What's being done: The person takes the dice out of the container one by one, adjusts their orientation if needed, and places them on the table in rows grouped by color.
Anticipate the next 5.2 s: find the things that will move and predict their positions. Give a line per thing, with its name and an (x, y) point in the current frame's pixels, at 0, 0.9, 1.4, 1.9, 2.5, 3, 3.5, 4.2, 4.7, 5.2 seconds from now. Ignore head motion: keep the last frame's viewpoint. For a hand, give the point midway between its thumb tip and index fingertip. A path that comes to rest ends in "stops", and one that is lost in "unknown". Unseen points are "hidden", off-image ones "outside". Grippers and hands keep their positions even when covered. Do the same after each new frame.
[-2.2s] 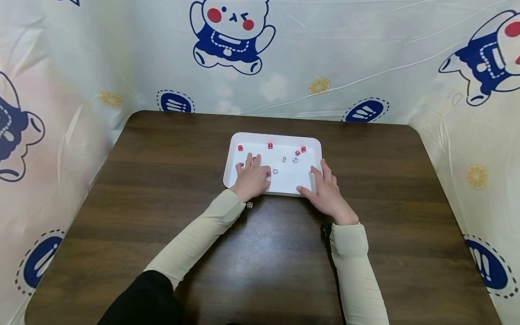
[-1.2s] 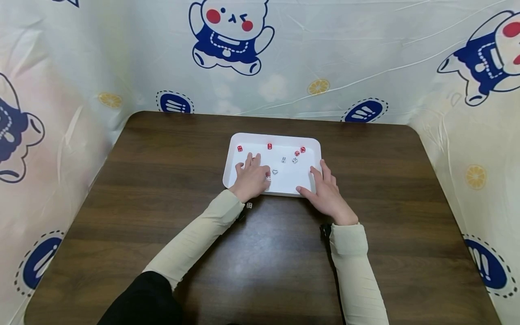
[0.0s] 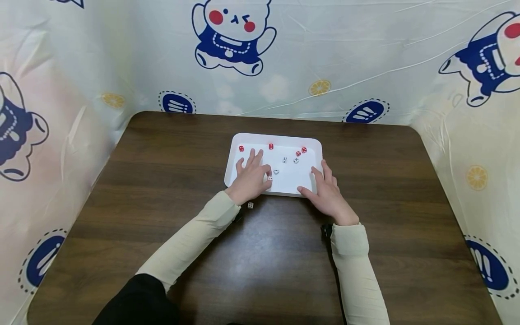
white die: (270, 178) (271, 183) (270, 186) (269, 190) (270, 194) (270, 200) stops
left hand: (262, 180) (263, 186) (262, 188) (261, 192) (262, 197) (262, 203) stops

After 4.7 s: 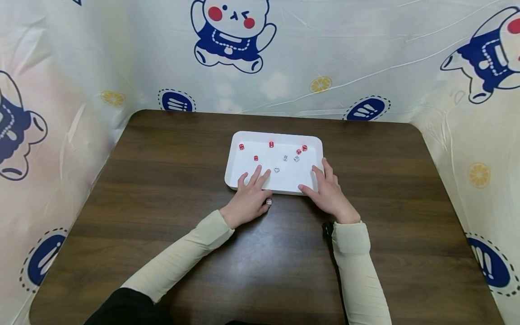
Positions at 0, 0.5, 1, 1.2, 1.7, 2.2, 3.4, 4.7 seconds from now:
left hand: (261, 202) (260, 203) (260, 203) (260, 203) (263, 204) (265, 191) (273, 175) (271, 166)

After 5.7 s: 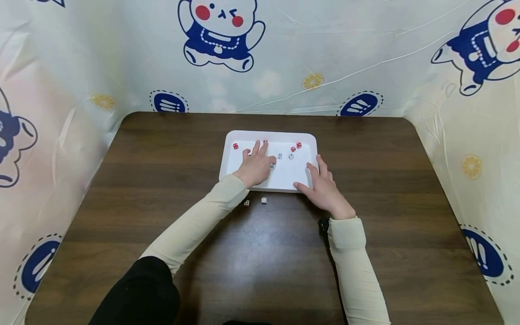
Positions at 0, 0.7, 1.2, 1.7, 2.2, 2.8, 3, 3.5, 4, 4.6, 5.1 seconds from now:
white die: (272, 166) (271, 167) (270, 168) (271, 168) (270, 168) (270, 168) (270, 168) (271, 171) (273, 172) (275, 174) (277, 176)
left hand: (264, 165) (262, 167) (261, 167) (261, 167) (261, 168) (262, 170) (262, 170) (264, 170) (265, 171) (269, 173) (271, 176)

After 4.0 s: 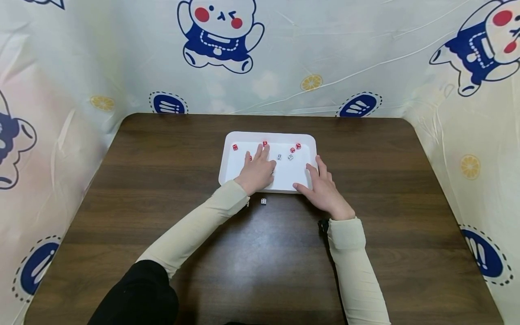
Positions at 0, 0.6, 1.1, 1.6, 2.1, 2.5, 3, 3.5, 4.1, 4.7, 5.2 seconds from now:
white die: (272, 173) (275, 175) (277, 177) (279, 180) (280, 184) (280, 187) (282, 192) (281, 195) (280, 199) stops
left hand: (265, 171) (268, 174) (270, 177) (272, 181) (273, 185) (273, 188) (273, 193) (273, 197) (272, 200) stops

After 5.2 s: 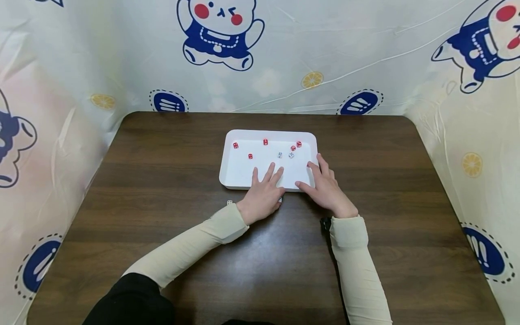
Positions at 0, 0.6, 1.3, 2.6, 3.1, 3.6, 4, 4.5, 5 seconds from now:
left hand: (274, 200) (273, 198) (274, 198) (274, 199) (279, 198) (266, 178) (261, 152) (266, 139) (270, 147)

